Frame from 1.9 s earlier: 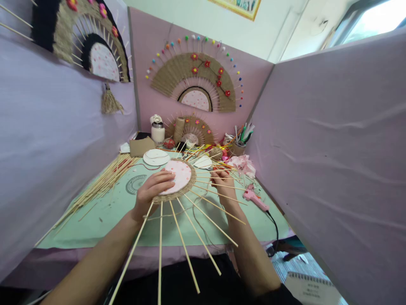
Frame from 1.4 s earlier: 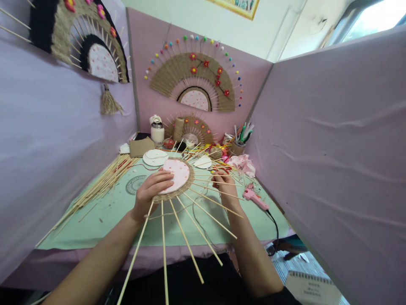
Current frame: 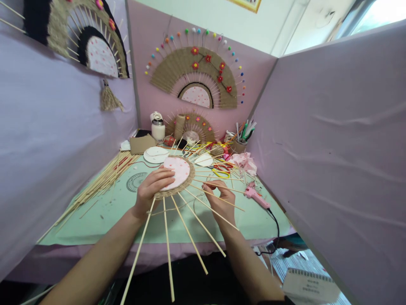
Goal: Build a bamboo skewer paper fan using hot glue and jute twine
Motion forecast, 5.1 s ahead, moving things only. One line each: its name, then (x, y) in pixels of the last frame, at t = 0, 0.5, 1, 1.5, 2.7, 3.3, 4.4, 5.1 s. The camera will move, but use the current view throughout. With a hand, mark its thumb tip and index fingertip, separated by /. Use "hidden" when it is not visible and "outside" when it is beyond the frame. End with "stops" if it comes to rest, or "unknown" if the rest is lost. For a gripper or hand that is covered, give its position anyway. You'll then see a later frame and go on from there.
bamboo skewer fan with pink dotted center: (178, 173) (178, 173) (177, 172) (185, 179) (180, 171) (184, 173) stops
strand of jute twine: (200, 193) (202, 192) (207, 188) (204, 189) (209, 189) (208, 189) (201, 199) (201, 200)
left hand: (170, 190)/(175, 181) (170, 191)/(177, 182) (169, 188)/(175, 180) (177, 193)/(186, 187) (177, 185)/(189, 177) (178, 189)/(192, 182) (172, 193)/(186, 185) (173, 193)/(187, 185)
right hand: (204, 185)/(204, 185) (204, 185)/(204, 185) (212, 192)/(213, 190) (188, 192)/(187, 183) (216, 189)/(216, 187) (209, 193)/(208, 193) (214, 210)/(206, 202) (214, 211)/(207, 203)

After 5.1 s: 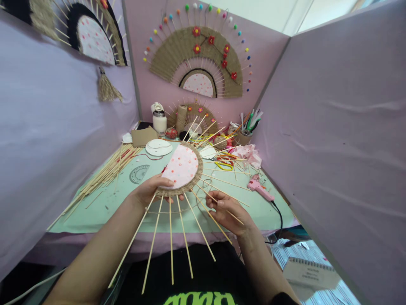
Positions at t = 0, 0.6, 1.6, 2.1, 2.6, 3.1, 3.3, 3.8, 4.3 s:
bamboo skewer fan with pink dotted center: (183, 167) (183, 168) (182, 167) (182, 167) (181, 167) (181, 166) (179, 163) (171, 158) (172, 159)
strand of jute twine: (203, 191) (204, 192) (205, 189) (210, 185) (204, 188) (210, 186) (211, 183) (211, 175) (212, 176)
left hand: (174, 185)/(189, 177) (175, 184)/(188, 177) (173, 183)/(188, 175) (170, 183)/(187, 174) (168, 184)/(186, 173) (171, 183)/(186, 174) (171, 182)/(184, 172) (165, 177)/(176, 165) (166, 178)/(177, 165)
right hand: (217, 203)/(210, 195) (216, 203)/(210, 195) (220, 200)/(216, 185) (220, 187)/(226, 182) (207, 190)/(205, 186) (227, 197)/(226, 192) (228, 204)/(226, 197) (248, 213)/(243, 199) (270, 192)/(272, 188)

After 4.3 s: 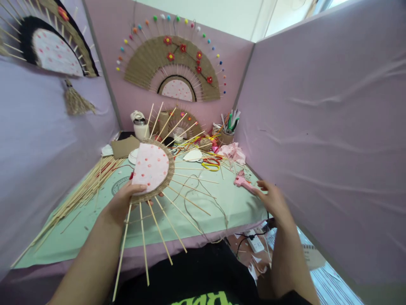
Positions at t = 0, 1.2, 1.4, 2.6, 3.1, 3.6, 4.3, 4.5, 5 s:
pink hot glue gun: (246, 184) (253, 180) (231, 187) (217, 190) stops
strand of jute twine: (196, 180) (192, 182) (193, 182) (188, 189) stops
left hand: (149, 188)/(160, 174) (152, 189)/(165, 180) (152, 189)/(164, 180) (153, 190)/(166, 179) stops
right hand: (254, 187)/(256, 182) (256, 187)/(246, 189) (234, 194)/(225, 194) (220, 197)/(215, 203) stops

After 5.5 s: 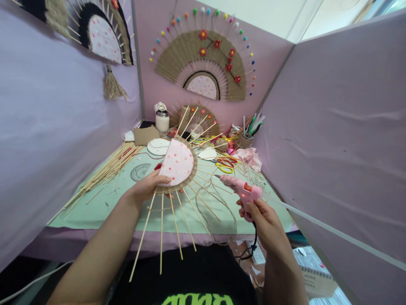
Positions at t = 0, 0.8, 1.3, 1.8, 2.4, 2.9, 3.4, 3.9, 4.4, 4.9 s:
bamboo skewer fan with pink dotted center: (179, 163) (176, 162) (178, 165) (180, 167) (179, 167) (174, 163) (174, 161) (173, 159) (183, 162) (194, 171)
pink hot glue gun: (245, 191) (261, 190) (263, 193) (263, 193) (263, 193) (263, 193) (260, 190) (262, 187) (258, 172) (248, 177)
strand of jute twine: (204, 184) (208, 180) (205, 187) (206, 186) (208, 186) (210, 178) (208, 177) (207, 188) (205, 187) (214, 192)
left hand: (173, 181)/(183, 175) (166, 174)/(179, 169) (166, 179)/(183, 171) (167, 182)/(185, 176) (166, 181)/(183, 175) (161, 174)/(180, 168) (166, 167)/(173, 165) (165, 164)/(172, 163) (176, 166)/(185, 165) (188, 177)/(196, 174)
right hand: (246, 201)/(238, 204) (263, 191)/(262, 185) (213, 183)/(208, 178) (209, 185)/(207, 186) (213, 185)/(211, 187) (226, 182)/(222, 179) (263, 196)/(264, 191) (263, 190)/(263, 187) (260, 175)/(248, 171) (249, 179)/(238, 175)

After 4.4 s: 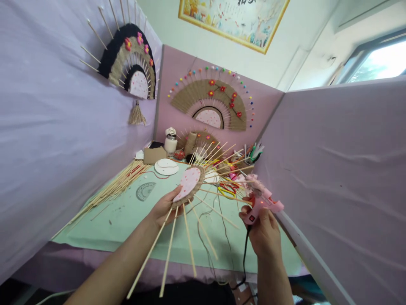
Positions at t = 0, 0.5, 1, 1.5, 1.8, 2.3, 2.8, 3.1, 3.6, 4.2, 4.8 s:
bamboo skewer fan with pink dotted center: (190, 184) (199, 194) (199, 196) stops
pink hot glue gun: (261, 201) (251, 204) (246, 201) (245, 201) (245, 201) (244, 201) (245, 201) (245, 201) (245, 201) stops
strand of jute twine: (209, 212) (218, 218) (218, 216) (218, 215) (219, 215) (219, 215) (219, 216) (219, 216) (219, 216) (219, 216) (221, 219)
left hand: (182, 188)/(191, 187) (193, 199)/(201, 198) (193, 202)/(200, 200) stops
right hand: (263, 203)/(251, 199) (253, 207)/(242, 202) (241, 203)/(233, 199) (241, 204)/(233, 200) (241, 204)/(233, 201) (241, 204)/(233, 204) (241, 204)/(233, 206) (240, 205)/(233, 206) (240, 204)/(233, 207) (240, 205)/(234, 208) (245, 204)/(238, 206)

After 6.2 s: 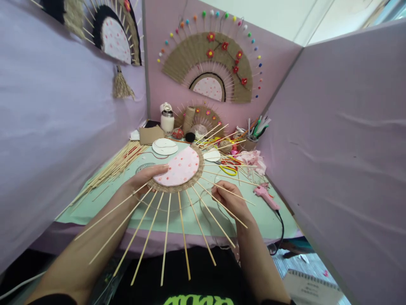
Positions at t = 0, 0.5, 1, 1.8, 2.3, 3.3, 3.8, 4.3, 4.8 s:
pink hot glue gun: (266, 197) (266, 197) (266, 197) (266, 197) (266, 197) (264, 192) (274, 185) (281, 189) (244, 191)
strand of jute twine: (208, 189) (209, 189) (214, 182) (217, 179) (214, 183) hidden (217, 181) (218, 183) (208, 190)
right hand: (215, 186)/(212, 193) (221, 182)/(218, 191) (232, 182)/(229, 187) (254, 191)/(258, 191) (235, 187)/(234, 184) (267, 191)/(270, 189) (272, 185)/(271, 185) (285, 192)/(271, 195) (249, 195)/(241, 204)

